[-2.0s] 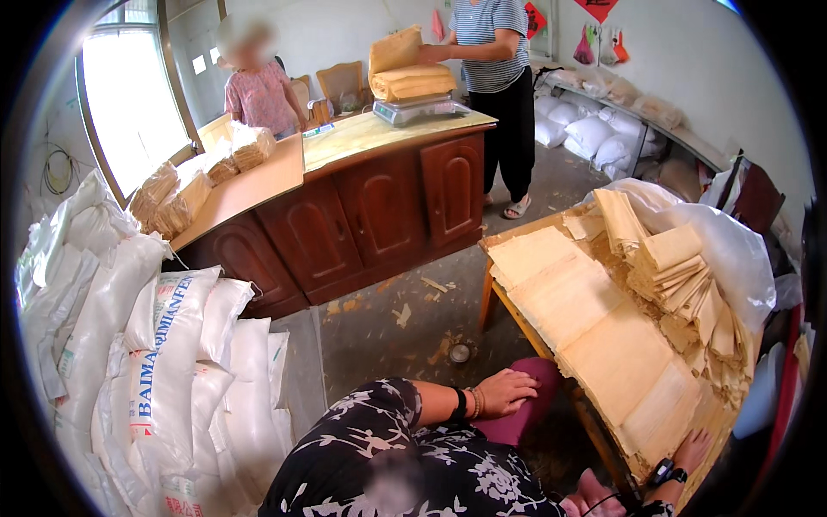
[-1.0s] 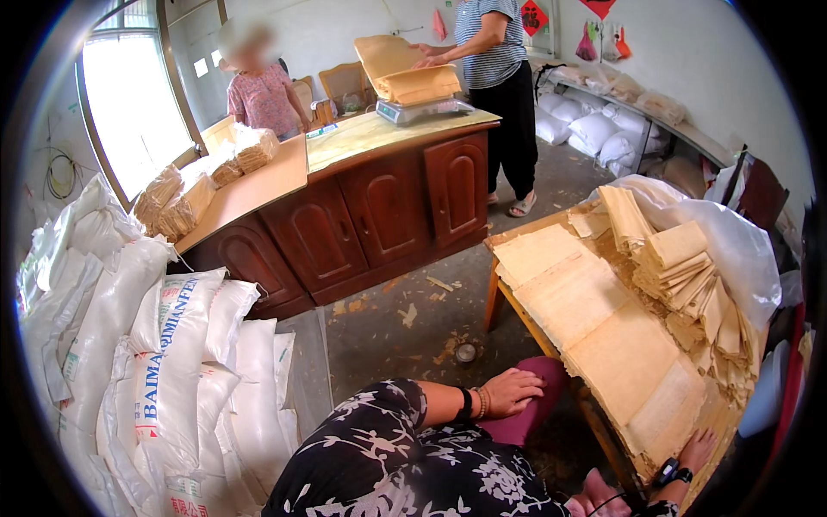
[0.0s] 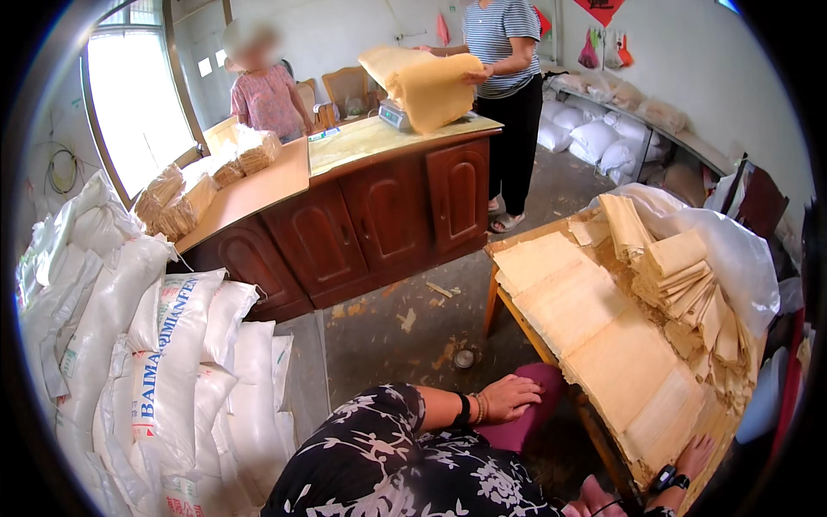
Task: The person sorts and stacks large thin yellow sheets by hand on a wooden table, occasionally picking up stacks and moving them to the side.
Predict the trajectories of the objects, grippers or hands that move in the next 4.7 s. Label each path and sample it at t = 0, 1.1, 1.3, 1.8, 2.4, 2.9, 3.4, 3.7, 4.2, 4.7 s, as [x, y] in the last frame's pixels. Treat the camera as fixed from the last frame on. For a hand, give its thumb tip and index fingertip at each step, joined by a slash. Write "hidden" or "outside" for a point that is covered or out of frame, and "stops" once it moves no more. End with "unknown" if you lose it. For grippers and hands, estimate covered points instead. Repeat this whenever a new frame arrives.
right hand: [696, 439]/[708, 435] [696, 438]/[707, 435] [696, 438]/[707, 436] [696, 438]/[707, 435] [698, 439]/[706, 436] [589, 466]/[579, 466] [526, 483]/[524, 480] [530, 484]/[530, 478] [541, 477]/[540, 473] [537, 486]/[535, 480]

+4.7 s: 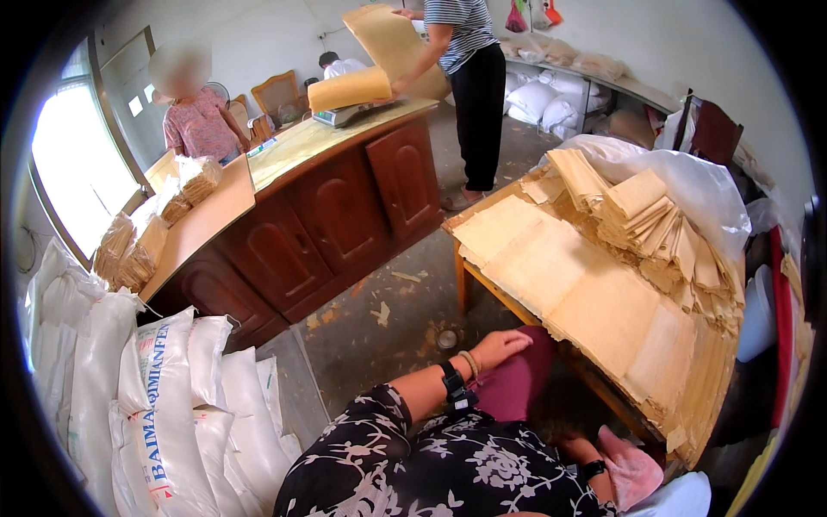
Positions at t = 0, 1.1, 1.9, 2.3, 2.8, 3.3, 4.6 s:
left hand: [523, 342]/[528, 341] [527, 342]/[529, 341] [491, 348]/[494, 346] [466, 398]/[467, 395] [461, 391]/[465, 386] [472, 386]/[473, 385] [447, 399]/[450, 394]

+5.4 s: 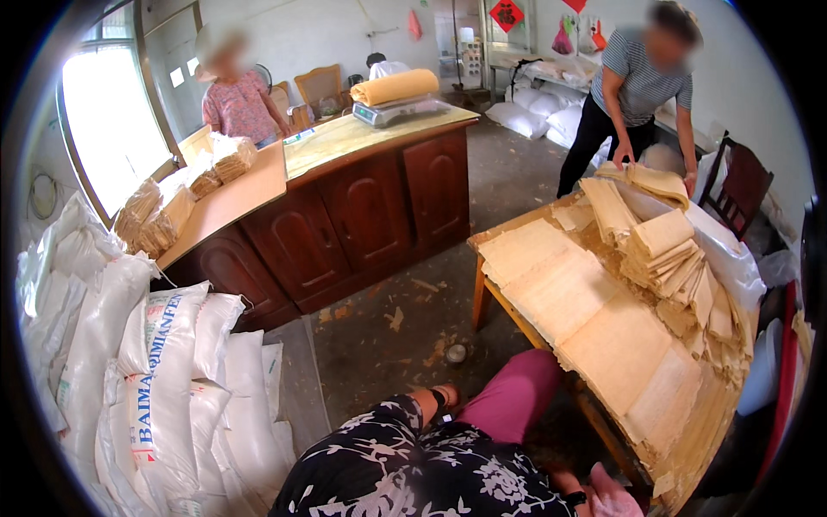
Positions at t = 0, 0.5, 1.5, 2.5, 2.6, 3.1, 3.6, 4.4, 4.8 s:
thin yellow sheet: [612, 348] [612, 348] [614, 334] [572, 290] [566, 283] stops
thin yellow sheet: hidden hidden hidden [637, 356] [637, 356] [637, 359] [645, 404] [646, 414] [642, 405]
left hand: [449, 405]/[448, 403] [497, 315]/[499, 323] [600, 368]/[617, 361] [603, 363]/[611, 333] [589, 358]/[590, 329] [591, 368]/[583, 376] [598, 400]/[628, 396] [629, 417]/[652, 389] [621, 419]/[643, 407]

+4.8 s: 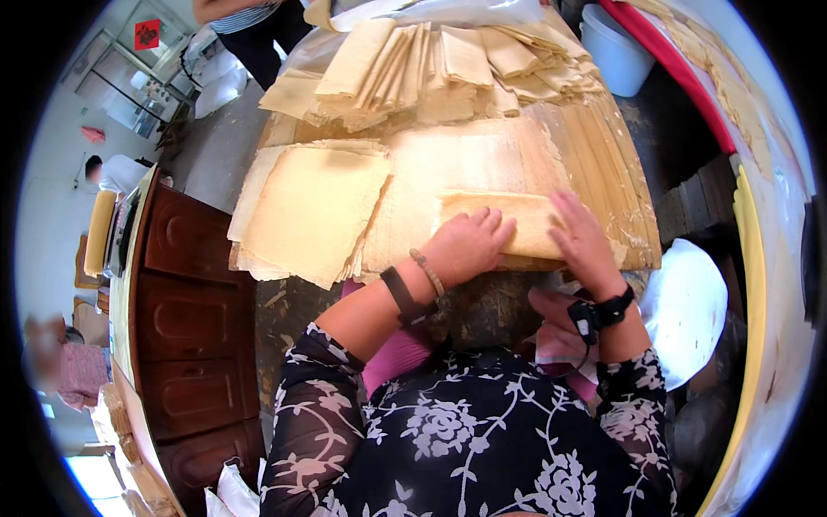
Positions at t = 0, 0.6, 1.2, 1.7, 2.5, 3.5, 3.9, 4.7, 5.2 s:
thin yellow sheet: [317, 212] [317, 212] [317, 212] [310, 217] [373, 230] [444, 234] [563, 137] hidden hidden
thin yellow sheet: [501, 225] [421, 16] hidden hidden hidden hidden hidden hidden hidden
left hand: [498, 253]/[506, 221] [417, 48]/[409, 33] [434, 237]/[428, 194] [299, 271]/[306, 235] [400, 274]/[401, 253] [374, 253]/[377, 243] [378, 252]/[389, 236] [318, 266]/[309, 228] [312, 262]/[307, 222]
right hand: [556, 224]/[558, 192] [594, 212]/[594, 201] [596, 211]/[597, 196] [602, 201]/[603, 186] [431, 258]/[411, 243] [495, 252]/[485, 245] [621, 210]/[616, 195] [674, 237]/[671, 222] [600, 222]/[596, 207]

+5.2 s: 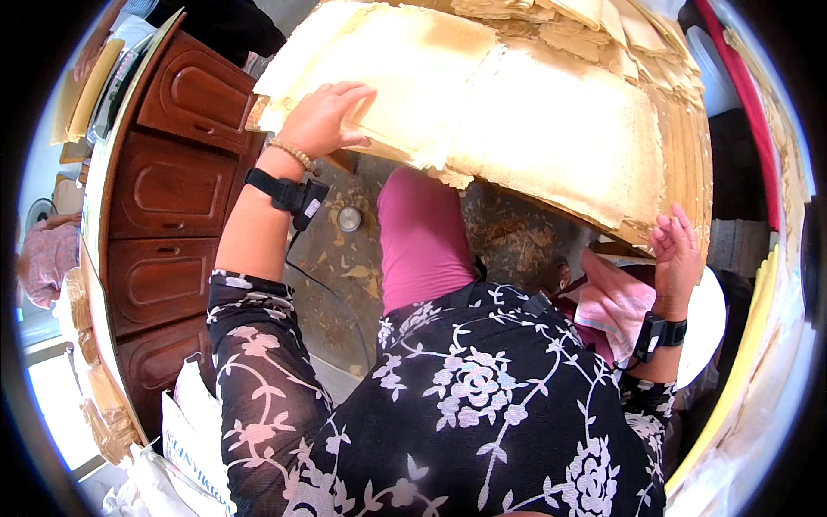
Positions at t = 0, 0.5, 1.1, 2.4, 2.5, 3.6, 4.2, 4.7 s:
thin yellow sheet: [401, 78] [396, 74] [408, 63] [623, 196] [621, 198] [601, 220] [564, 262] [584, 221]
thin yellow sheet: hidden hidden hidden [407, 37] [417, 42] [577, 156] [590, 178] [585, 122]
left hand: [360, 138]/[372, 89] [363, 122]/[370, 96] [375, 109]/[377, 100] [362, 90]/[366, 90] [365, 92]/[368, 91] [500, 170]/[528, 150] [543, 218]/[557, 205] [523, 148]/[527, 147]
right hand: [675, 220]/[672, 204] [661, 229]/[657, 215] [605, 210]/[587, 197] [648, 247]/[643, 233] [647, 248]/[642, 234] [626, 259]/[621, 241] [629, 251]/[615, 236] [623, 267]/[614, 250]

